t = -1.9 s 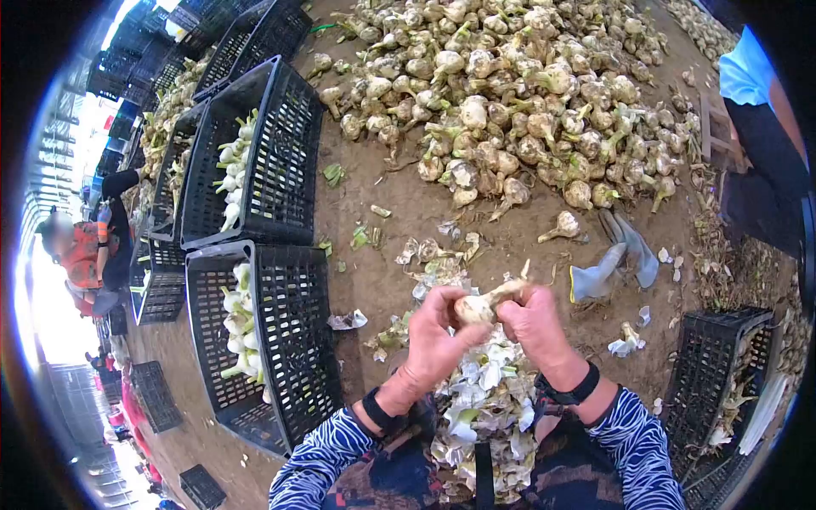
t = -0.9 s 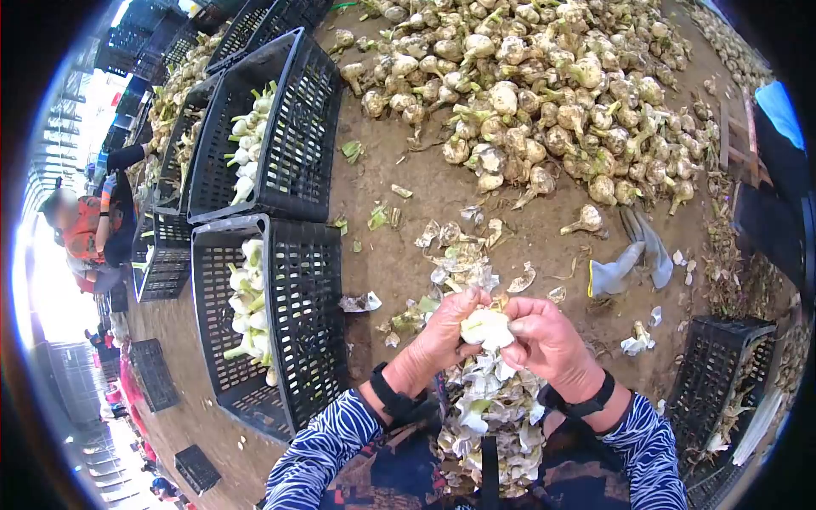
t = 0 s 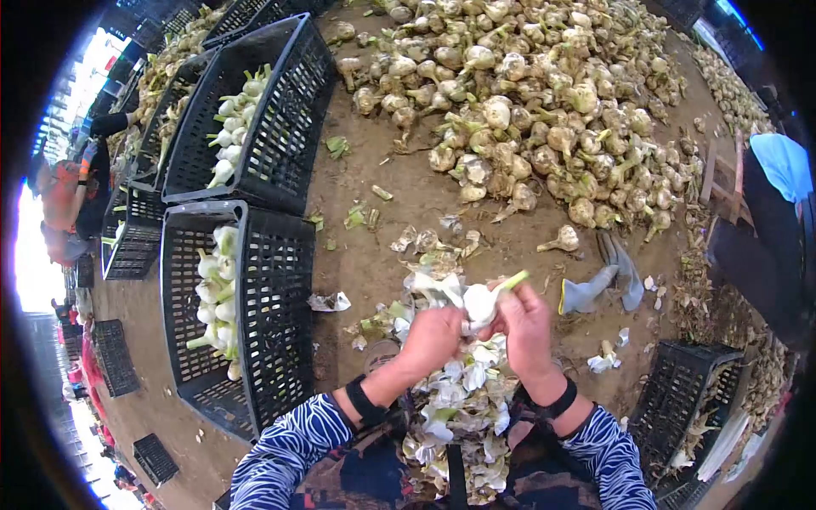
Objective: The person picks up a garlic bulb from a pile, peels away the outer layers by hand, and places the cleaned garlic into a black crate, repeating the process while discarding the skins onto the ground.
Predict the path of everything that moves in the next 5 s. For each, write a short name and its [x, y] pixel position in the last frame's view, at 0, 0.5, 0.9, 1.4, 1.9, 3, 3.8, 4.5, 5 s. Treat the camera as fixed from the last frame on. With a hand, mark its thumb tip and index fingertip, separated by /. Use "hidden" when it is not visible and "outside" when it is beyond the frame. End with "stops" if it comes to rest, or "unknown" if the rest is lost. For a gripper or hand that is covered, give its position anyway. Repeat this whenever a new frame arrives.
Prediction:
small garlic bulb with green stem: [479, 303] [441, 329] [412, 323] hidden hidden hidden [484, 297] [451, 299] [453, 322]
garlic bulb with long pale stem: hidden hidden hidden [420, 268] [469, 507] hidden [509, 237] [479, 259] [487, 293]
left hand: [459, 304]/[466, 323] [443, 295]/[457, 295] [411, 294]/[404, 274] [426, 290]/[419, 250] outside unknown
right hand: [500, 295]/[490, 291] [457, 302]/[455, 297] [432, 254]/[421, 233] [465, 291]/[464, 260] [504, 448]/[521, 471] unknown

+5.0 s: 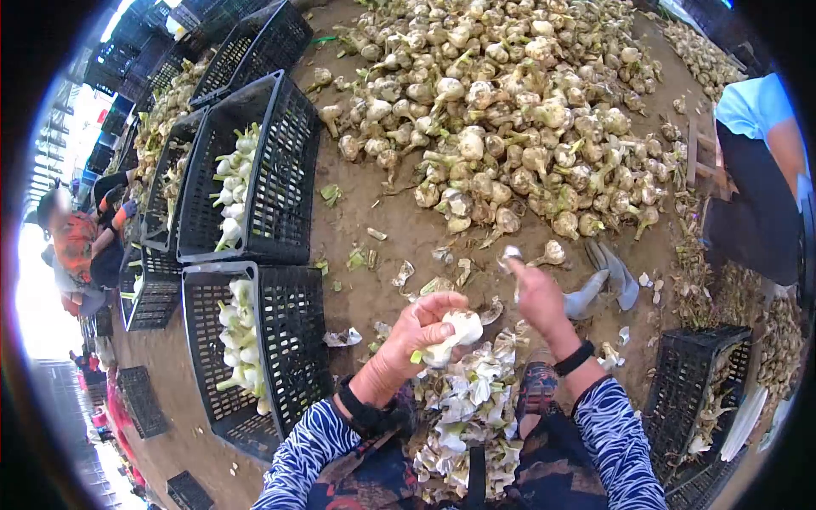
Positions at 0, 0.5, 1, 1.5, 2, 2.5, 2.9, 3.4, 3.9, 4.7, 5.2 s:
small garlic bulb with green stem: [436, 353] [422, 346] [419, 356] [421, 341] [440, 358] [445, 339] [440, 346] [442, 338] [452, 329] hidden hidden
garlic bulb with long pale stem: [463, 326] [445, 318] [449, 365] [466, 329] [477, 335] [507, 301] [454, 308] [446, 297] [447, 294] hidden hidden
left hand: [448, 331]/[463, 306] [449, 325]/[447, 303] [451, 378]/[451, 293] [452, 341]/[450, 316] [455, 331]/[456, 327] [446, 341]/[459, 311] [446, 295]/[469, 293] [424, 286]/[447, 279] [433, 292]/[439, 277] [279, 228]/[311, 206] [424, 286]/[400, 255]
right hand: [518, 278]/[516, 266] [473, 322]/[470, 310] [471, 335]/[476, 334] [465, 353]/[463, 307] [481, 352]/[472, 318] [531, 300]/[497, 310] [490, 292]/[504, 306] [459, 304]/[470, 297] [464, 305]/[463, 306] [457, 318]/[452, 310] [475, 200]/[478, 171]

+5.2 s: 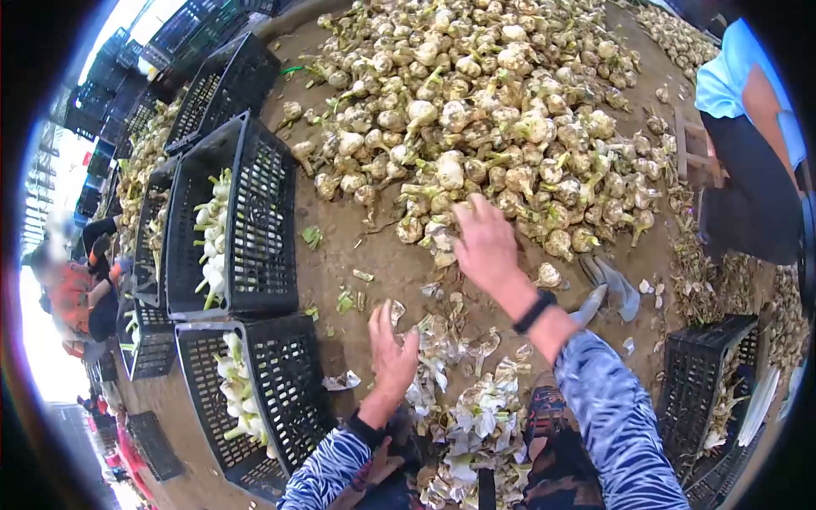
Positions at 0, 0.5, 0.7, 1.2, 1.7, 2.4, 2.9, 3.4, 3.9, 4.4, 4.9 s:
large garlic bulb with green stem: [445, 236] [453, 329] [452, 348] [432, 355] [444, 366] [428, 351] [434, 378] [433, 366] [424, 369] [454, 395] [456, 372]
left hand: [414, 333]/[386, 303] [465, 359]/[431, 307] [464, 373]/[442, 330] [407, 356]/[426, 352] [456, 391]/[434, 359] [413, 355]/[420, 341] [406, 364]/[444, 374] [407, 357]/[435, 361] [395, 360]/[420, 356] [439, 400]/[460, 377] [426, 352]/[446, 361]
right hand: [458, 238]/[459, 207] [467, 313]/[462, 315] [472, 341]/[462, 330] [467, 361]/[464, 354] [460, 365]/[461, 371] [456, 367]/[450, 359] [481, 338]/[482, 325] [436, 384]/[428, 372] [491, 352]/[483, 335] [463, 343]/[464, 340] [447, 402]/[440, 349]

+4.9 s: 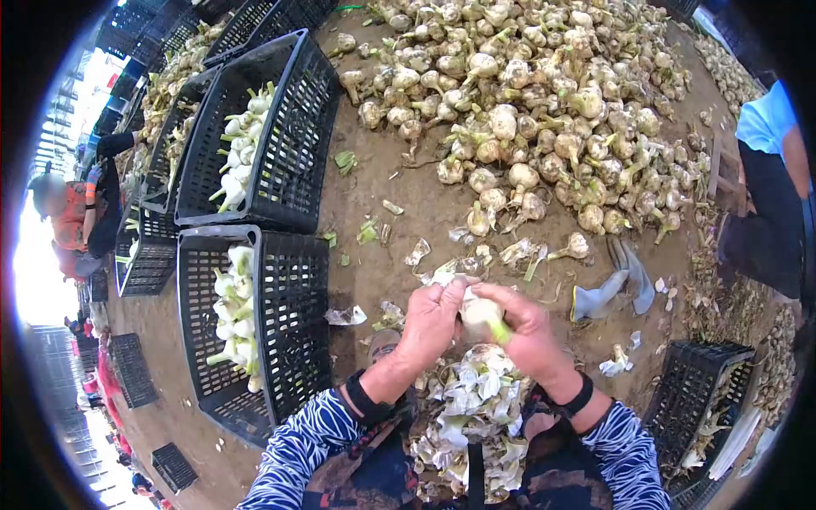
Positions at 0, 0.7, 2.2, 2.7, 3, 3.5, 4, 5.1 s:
large garlic bulb with green stem: [481, 316] [469, 286] [450, 288] [447, 300] [447, 302] [444, 313] [459, 327] [458, 326]
garlic bulb with dry stem: [576, 246] [576, 246] [576, 246] [576, 246] [576, 246] [579, 248] [475, 296] [472, 295]
left hand: [463, 282]/[479, 298] [485, 289]/[475, 252] [429, 271]/[457, 281] [424, 278]/[455, 288] [428, 282]/[456, 286] [452, 285]/[459, 283] [488, 324]/[471, 273] [479, 312]/[469, 267]
right hand: [476, 340]/[479, 281] [473, 314]/[484, 259] [457, 299]/[464, 279] [462, 303]/[464, 290] [469, 303]/[471, 290] [572, 262]/[572, 250] [496, 291]/[490, 287] [494, 299]/[492, 303]

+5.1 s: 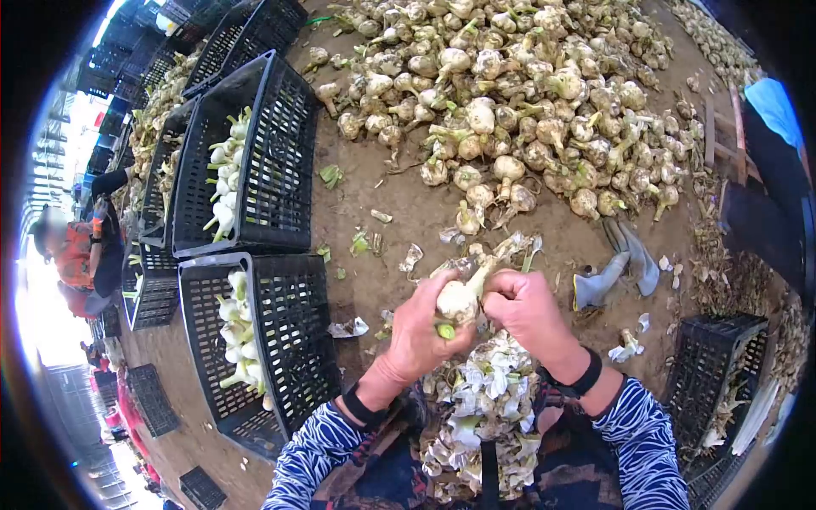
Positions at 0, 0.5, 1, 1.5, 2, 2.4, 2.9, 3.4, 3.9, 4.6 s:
large garlic bulb with green stem: [447, 333] [442, 340] [451, 339] [452, 343] [453, 345] [447, 340] [448, 352] [455, 336] [458, 343] [478, 360]
garlic bulb with dry stem: [458, 301] [451, 298] [450, 297] [452, 301] [452, 308] [454, 310] [467, 315] [455, 290] [465, 297] [498, 321]
left hand: [468, 317]/[452, 272] [443, 306]/[463, 291] [462, 316]/[454, 278] [446, 317]/[461, 283] [464, 329]/[458, 284] [466, 328]/[458, 290] [442, 296]/[484, 308] [447, 294]/[475, 294] [474, 316]/[466, 282] [488, 333]/[502, 311]
right hand: [482, 302]/[481, 306] [497, 297]/[481, 282] [488, 295]/[480, 287] [474, 316]/[470, 288] [486, 305]/[493, 314] [478, 304]/[481, 313] [484, 307]/[474, 302] [487, 290]/[505, 309] [482, 303]/[475, 316] [518, 335]/[520, 340]

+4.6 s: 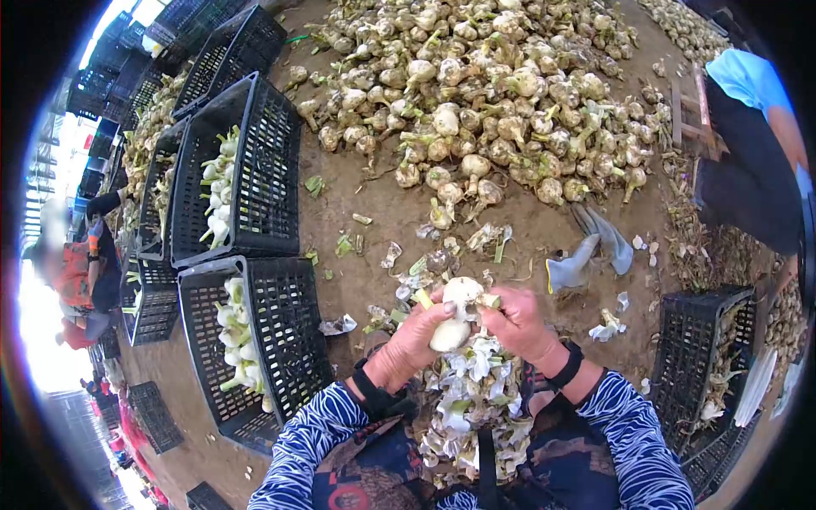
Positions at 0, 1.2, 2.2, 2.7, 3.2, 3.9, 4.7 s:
large garlic bulb with green stem: [449, 334] [420, 350] [436, 341] [437, 329] [439, 324] [420, 342] [431, 322]
garlic bulb with dry stem: [463, 296] [443, 320] [449, 303] [455, 294] [454, 277] [437, 306] [436, 295]
left hand: [454, 307]/[468, 290] [436, 346]/[453, 311] [451, 318]/[444, 285] [456, 312]/[461, 280] [459, 300]/[449, 261] [419, 298]/[454, 283] [447, 316]/[426, 276]
right hand: [481, 307]/[485, 312] [461, 358]/[470, 370] [465, 314]/[482, 293] [479, 293]/[474, 289] [485, 276]/[482, 270] [512, 264]/[509, 254] [458, 304]/[459, 294]

